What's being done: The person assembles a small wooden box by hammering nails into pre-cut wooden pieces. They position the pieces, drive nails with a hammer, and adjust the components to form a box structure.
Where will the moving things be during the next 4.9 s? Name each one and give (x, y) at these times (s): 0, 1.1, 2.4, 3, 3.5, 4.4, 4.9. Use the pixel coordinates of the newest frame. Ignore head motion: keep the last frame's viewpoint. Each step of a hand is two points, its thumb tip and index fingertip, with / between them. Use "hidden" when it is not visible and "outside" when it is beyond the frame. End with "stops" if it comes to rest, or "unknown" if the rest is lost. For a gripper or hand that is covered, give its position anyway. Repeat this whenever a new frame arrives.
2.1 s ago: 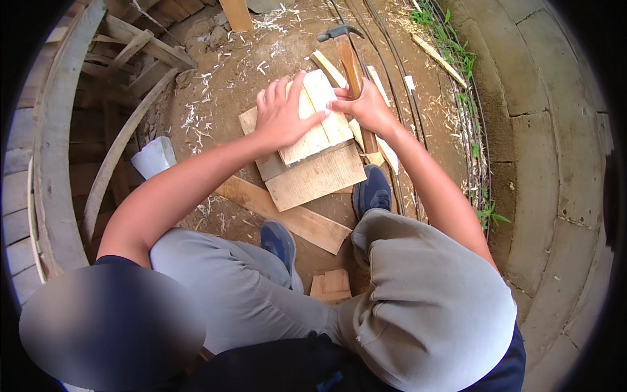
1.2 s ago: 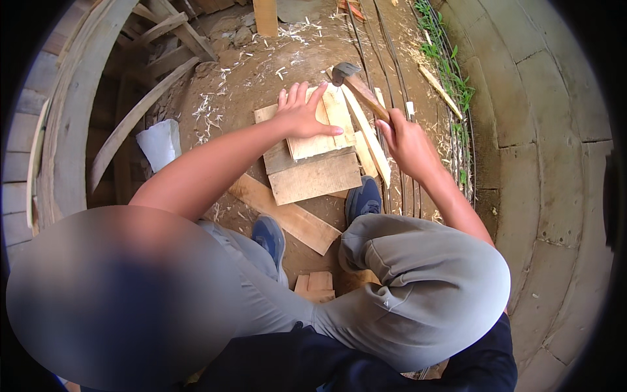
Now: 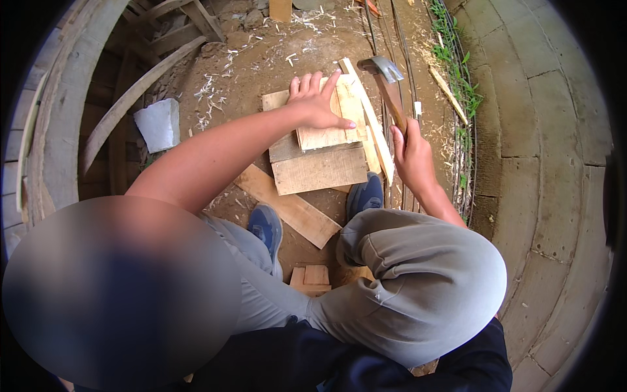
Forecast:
claw hammer with wooden handle: (390, 95) (382, 108) (343, 56) (343, 52) (375, 57) (384, 88) (407, 73)
right hand: (392, 130)/(401, 127) (389, 138)/(395, 137) (347, 84)/(355, 73) (346, 81)/(347, 69) (369, 79)/(374, 74) (396, 116)/(405, 122) (405, 109)/(413, 110)

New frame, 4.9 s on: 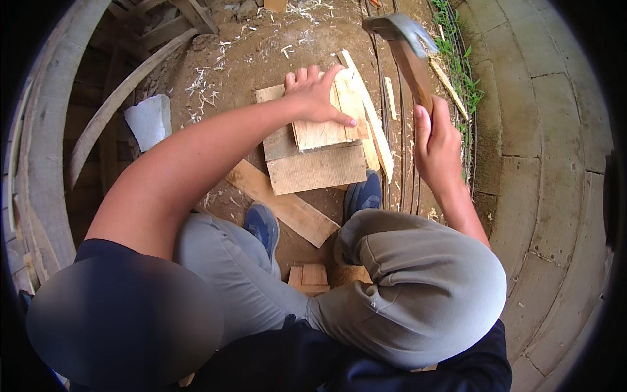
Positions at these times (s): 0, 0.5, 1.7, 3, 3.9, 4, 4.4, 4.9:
claw hammer with wooden handle: (414, 71) (383, 93) (393, 90) (392, 98) (382, 102) (408, 89) (403, 101) (374, 110)
right hand: (412, 110)/(419, 110) (394, 124)/(409, 125) (398, 125)/(410, 122) (392, 130)/(403, 131) (396, 134)/(405, 134) (406, 127)/(413, 124) (399, 134)/(409, 133) (386, 137)/(399, 138)

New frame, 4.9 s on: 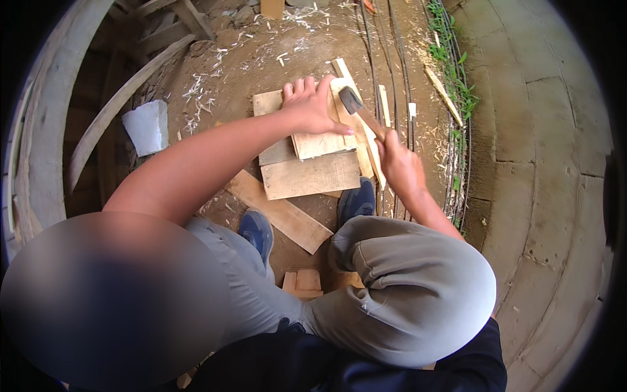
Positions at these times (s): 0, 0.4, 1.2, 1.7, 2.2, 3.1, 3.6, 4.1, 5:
claw hammer with wooden handle: (365, 117) (391, 107) (374, 115) (368, 118) (388, 117) (326, 135) (324, 137) (332, 146) (336, 155)
small wooden box: (322, 121) (320, 124) (319, 144) (319, 147) (311, 143) (288, 119) stops
short wooden slat: (346, 115) (344, 117) (327, 153) (329, 156) (330, 146) (302, 139) (300, 138) stops
left hand: (347, 137)/(330, 80) (340, 141)/(329, 82) (315, 168)/(333, 108) (335, 142)/(340, 133) (323, 173)/(318, 110) (288, 151)/(297, 94) (294, 151)/(291, 92) (299, 148)/(297, 92) unknown
right hand: (377, 143)/(390, 144) (388, 135)/(389, 139) (367, 143)/(370, 135) (362, 147)/(366, 144) (385, 155)/(393, 140) (350, 163)/(360, 154) (353, 166)/(360, 156) (359, 170)/(366, 165) (353, 176)/(357, 176)

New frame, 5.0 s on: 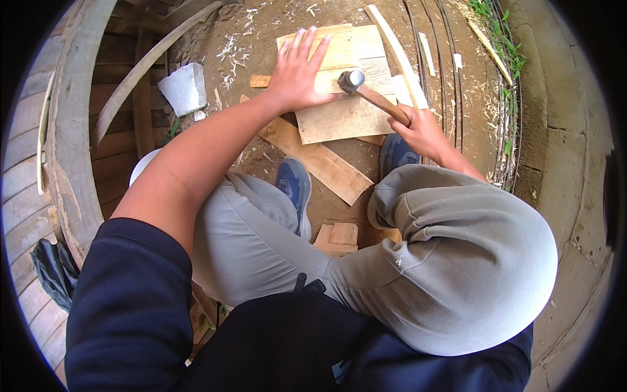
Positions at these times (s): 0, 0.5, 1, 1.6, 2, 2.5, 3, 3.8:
claw hammer with wooden handle: (374, 99) (378, 100) (361, 78) (368, 78) (375, 95) (375, 96) (379, 102) (373, 39)
right hand: (393, 122)/(398, 123) (389, 116)/(396, 116) (387, 103)/(401, 102) (393, 97)/(409, 98) (396, 120)/(410, 125) (394, 123)/(405, 126) (393, 127)/(399, 120) (385, 76)/(395, 77)

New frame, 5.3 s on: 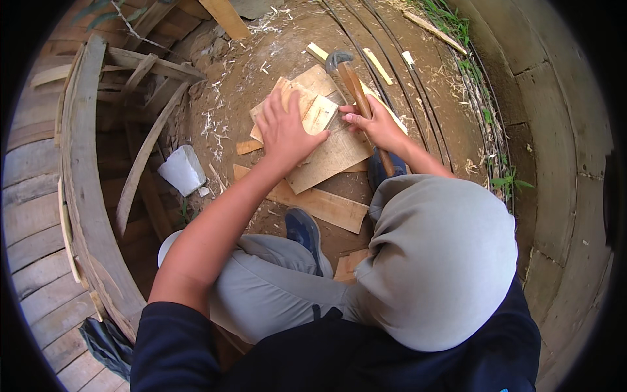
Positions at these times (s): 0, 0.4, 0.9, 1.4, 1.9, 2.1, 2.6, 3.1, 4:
claw hammer with wooden handle: (357, 95) (368, 102) (353, 107) (353, 98) (331, 99) (334, 98) (335, 96) (338, 95) (343, 100)
short wooden slat: (317, 116) (317, 116) (316, 116) (318, 120) (320, 124) (319, 125) (314, 133) (314, 143) (308, 144)
left hand: (323, 132)/(294, 93) (326, 126)/(310, 105) (326, 126)/(310, 102) (327, 135)/(311, 108) (332, 137)/(314, 107) (328, 137)/(314, 107) (328, 140)/(313, 116) (333, 138)/(321, 121) (317, 124)/(317, 122)
right hand: (348, 115)/(349, 99) (356, 124)/(362, 115) (354, 135)/(357, 124) (350, 131)/(357, 115) (336, 139)/(340, 109) (332, 137)/(344, 108) (332, 133)/(344, 109) (335, 130)/(343, 108) (327, 120)/(337, 107)

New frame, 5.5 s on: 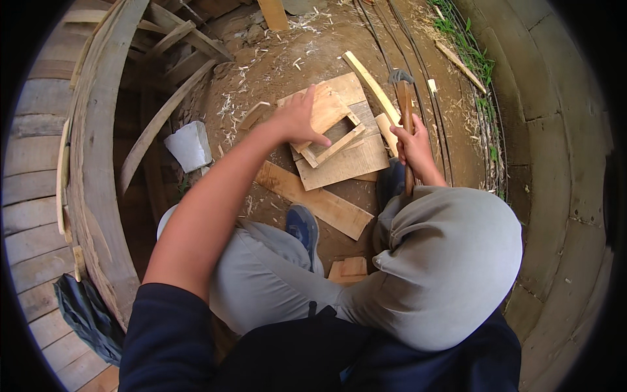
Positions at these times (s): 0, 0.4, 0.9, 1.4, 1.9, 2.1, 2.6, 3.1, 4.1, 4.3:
claw hammer with wooden handle: (406, 111) (392, 115) (404, 96) (399, 78) (406, 85) (382, 83) (360, 95) (367, 100) (354, 103) (345, 106)
small wooden box: (320, 123) (316, 114) (315, 128) (332, 139) (333, 138) (334, 136) (337, 136) (336, 138) (324, 144) (320, 143)
left hand: (326, 139)/(313, 87) (321, 117)/(281, 87) (330, 118)/(278, 100) (341, 132)/(296, 110) (350, 135)/(307, 110) (352, 131)/(306, 107) (354, 128)/(307, 106) (354, 132)/(309, 106) (337, 146)/(314, 96) (337, 146)/(310, 101)
right hand: (392, 125)/(400, 125) (385, 138)/(387, 129) (391, 118)/(397, 110) (409, 94)/(416, 91) (400, 102)/(407, 104) (382, 106)/(393, 92) (377, 119)/(378, 106) (376, 115)/(376, 104) (341, 113)/(354, 105) (345, 116)/(343, 110)

